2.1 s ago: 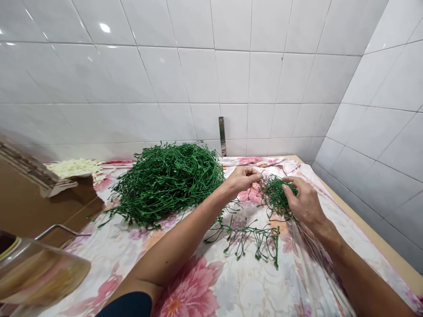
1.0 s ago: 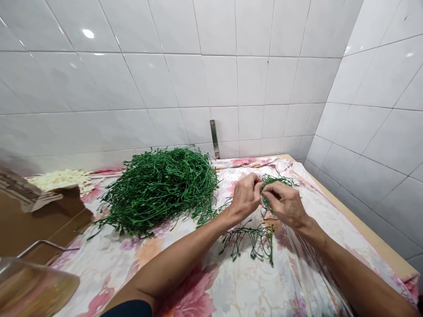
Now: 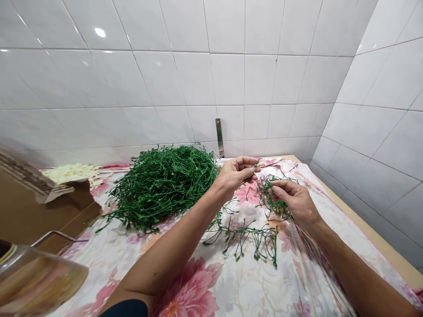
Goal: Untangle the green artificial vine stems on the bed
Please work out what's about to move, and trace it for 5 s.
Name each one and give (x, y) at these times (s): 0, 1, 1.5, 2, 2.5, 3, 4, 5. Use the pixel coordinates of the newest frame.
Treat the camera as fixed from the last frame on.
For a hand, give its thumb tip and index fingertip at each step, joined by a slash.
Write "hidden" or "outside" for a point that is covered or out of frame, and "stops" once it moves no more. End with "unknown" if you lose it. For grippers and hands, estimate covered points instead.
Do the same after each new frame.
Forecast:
green artificial vine stem: (262, 180) (262, 190) (315, 161) hidden hidden hidden hidden hidden
branched green artificial vine stem: (248, 238) (248, 238) (248, 238) (248, 238) (258, 236) (262, 227) (257, 205) (255, 211)
left hand: (259, 169)/(256, 164) (268, 173)/(261, 168) (264, 171)/(262, 169) (269, 214)/(262, 217) (249, 229)/(251, 226) (259, 230)/(255, 226) (248, 209)/(247, 201) (253, 217)/(252, 204)
right hand: (273, 187)/(270, 186) (261, 202)/(260, 206) (310, 170)/(308, 172) (353, 173)/(367, 172) (311, 171)/(312, 167) (266, 208)/(260, 205) (277, 199)/(271, 194) (256, 211)/(256, 213)

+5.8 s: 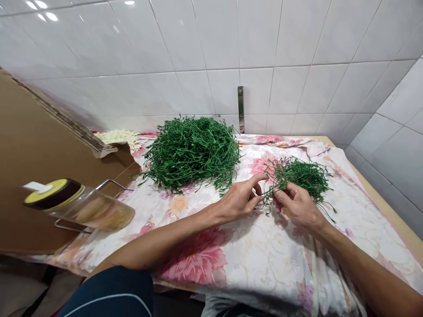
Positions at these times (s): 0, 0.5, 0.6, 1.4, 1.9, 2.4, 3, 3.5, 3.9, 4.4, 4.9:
branched green artificial vine stem: (271, 191) (271, 188) (270, 189) (265, 196) (264, 193) (257, 195) (241, 199) (240, 203) (245, 200) (241, 191) (237, 198)
left hand: (261, 199)/(268, 180) (260, 194)/(264, 176) (265, 197)/(266, 182) (256, 197)/(264, 184) (256, 194)/(262, 190) (252, 191)/(257, 191) (229, 192)/(237, 190) (266, 183)/(263, 188) (275, 175)/(271, 181) (271, 171)/(261, 164) (269, 175)/(265, 168)
right hand: (273, 190)/(276, 196) (285, 182)/(291, 189) (290, 179)/(294, 187) (284, 189)/(290, 188) (289, 184)/(293, 182) (288, 179)/(289, 178) (274, 190)/(275, 188) (271, 198)/(264, 201) (273, 197)/(264, 201) (289, 185)/(281, 179) (276, 168)/(270, 162)

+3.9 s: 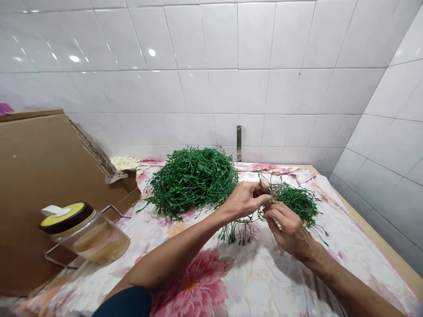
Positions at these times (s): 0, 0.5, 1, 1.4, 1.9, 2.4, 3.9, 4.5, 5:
branched green artificial vine stem: (248, 220) (244, 211) (244, 215) (244, 213) (250, 210) (252, 206) (256, 200) stops
left hand: (272, 198)/(269, 203) (268, 194)/(259, 189) (267, 196)/(263, 191) (261, 195)/(259, 189) (267, 191)/(268, 189) (264, 186)/(263, 187) (264, 188)/(266, 185) (263, 187)/(267, 186) (259, 187)/(266, 186)
right hand: (271, 218)/(264, 222) (283, 206)/(277, 200) (272, 190)/(267, 186) (274, 187)/(271, 188) (277, 187)/(270, 183) (275, 185)/(275, 182) (268, 185)/(272, 192) (269, 188)/(271, 192) (267, 183)/(274, 195)

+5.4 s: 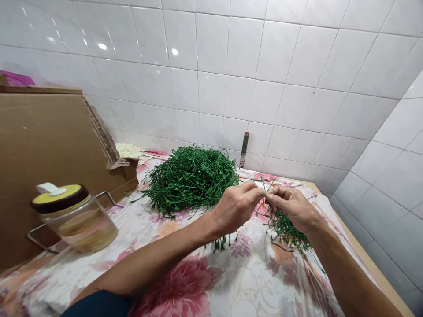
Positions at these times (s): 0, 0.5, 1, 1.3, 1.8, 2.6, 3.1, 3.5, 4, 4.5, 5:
branched green artificial vine stem: (251, 213) (250, 216) (244, 221) (245, 220) (260, 218) (272, 227) (272, 228) (248, 232) (257, 238) (260, 241) (248, 232)
left hand: (260, 196)/(265, 197) (262, 196)/(268, 196) (262, 195)/(266, 194) (262, 196)/(266, 196) (267, 206)/(269, 206) (271, 222)/(269, 224) (270, 226)/(267, 229) (264, 212)/(263, 216) (280, 226)/(274, 230) (278, 226)/(276, 231) (268, 214)/(265, 220)
right hand: (265, 196)/(270, 203) (268, 193)/(269, 204) (267, 195)/(268, 201) (265, 198)/(268, 201) (271, 208)/(274, 213) (276, 221)/(275, 226) (276, 226)/(277, 230) (291, 217)/(291, 220) (299, 214)/(298, 213) (280, 228)/(279, 228) (292, 223)/(292, 226)

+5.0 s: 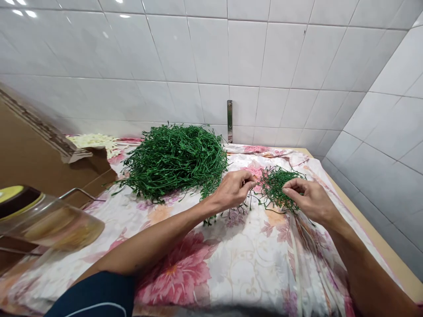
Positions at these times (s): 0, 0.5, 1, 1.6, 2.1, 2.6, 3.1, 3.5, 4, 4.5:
branched green artificial vine stem: (238, 204) (247, 207) (247, 208) (244, 212) (244, 216) (243, 214) (243, 215) (250, 222) (239, 211) (245, 212)
left hand: (257, 185)/(255, 190) (265, 193)/(267, 187) (264, 190)/(267, 188) (261, 193)/(264, 193) (267, 197)/(268, 197) (268, 197)/(260, 202) (268, 196)/(259, 201) (264, 201)/(264, 207) (266, 188)/(260, 193) (266, 189)/(264, 195)
right hand: (282, 189)/(282, 192) (278, 186)/(274, 183) (268, 196)/(266, 195) (274, 194)/(272, 195) (272, 196)/(268, 194) (271, 199)/(268, 199) (274, 198)/(268, 196) (279, 188)/(279, 192) (286, 181)/(287, 177) (269, 195)/(266, 192)

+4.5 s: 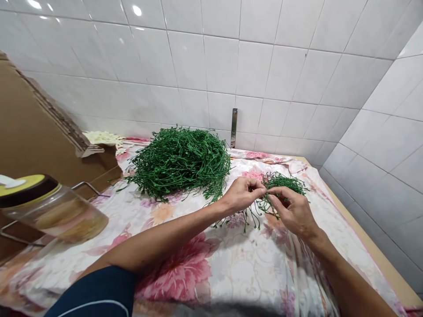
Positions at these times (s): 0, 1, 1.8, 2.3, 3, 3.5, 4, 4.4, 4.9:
branched green artificial vine stem: (247, 212) (248, 213) (252, 214) (258, 205) (241, 209) (245, 213) (247, 213) (244, 214) (249, 211)
left hand: (268, 192)/(265, 197) (267, 192)/(264, 198) (266, 193)/(266, 197) (261, 191)/(262, 194) (265, 189)/(263, 189) (265, 189)/(263, 192) (268, 192)/(265, 195) (271, 196)/(266, 194) (268, 193)/(262, 198)
right hand: (270, 197)/(268, 194) (268, 198)/(266, 199) (266, 199)/(268, 206) (262, 207)/(265, 219) (291, 185)/(293, 176) (268, 201)/(266, 196) (269, 200)/(265, 197) (274, 197)/(270, 198) (272, 198)/(269, 200)

